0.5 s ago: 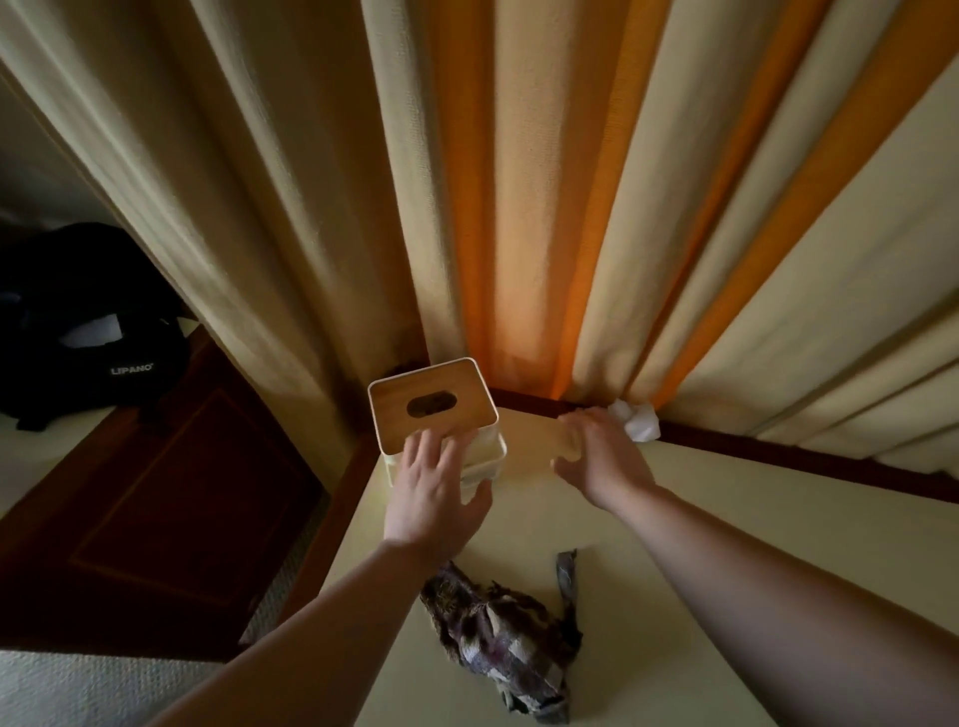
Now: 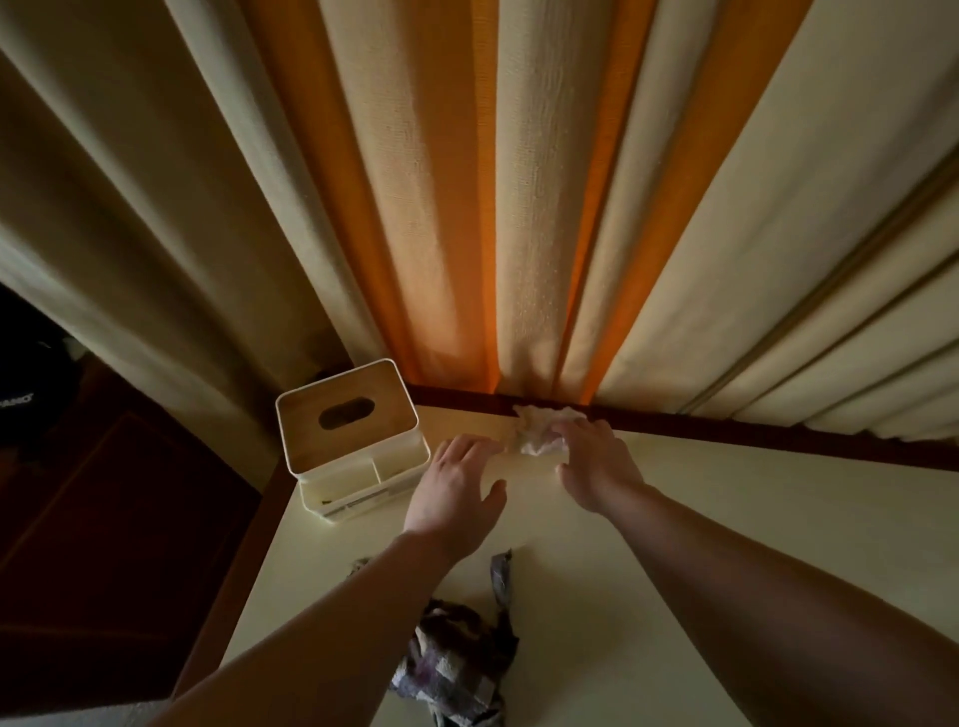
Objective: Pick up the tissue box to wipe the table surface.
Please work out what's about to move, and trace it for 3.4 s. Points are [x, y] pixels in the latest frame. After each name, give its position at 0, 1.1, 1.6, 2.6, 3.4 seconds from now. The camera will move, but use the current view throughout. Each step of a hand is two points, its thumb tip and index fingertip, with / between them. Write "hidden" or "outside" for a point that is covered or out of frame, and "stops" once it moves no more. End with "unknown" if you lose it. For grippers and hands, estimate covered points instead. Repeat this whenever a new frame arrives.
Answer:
crumpled white tissue: [545, 429] [504, 411] [329, 379] [339, 395] [335, 392]
left hand: [503, 481]/[499, 443] [489, 423]/[486, 413] [316, 395]/[316, 383] [334, 401]/[332, 385] [312, 389]/[324, 390]
right hand: [563, 459]/[547, 433] [507, 432]/[524, 390] [350, 372]/[350, 348] [346, 407]/[351, 393] [357, 387]/[370, 388]

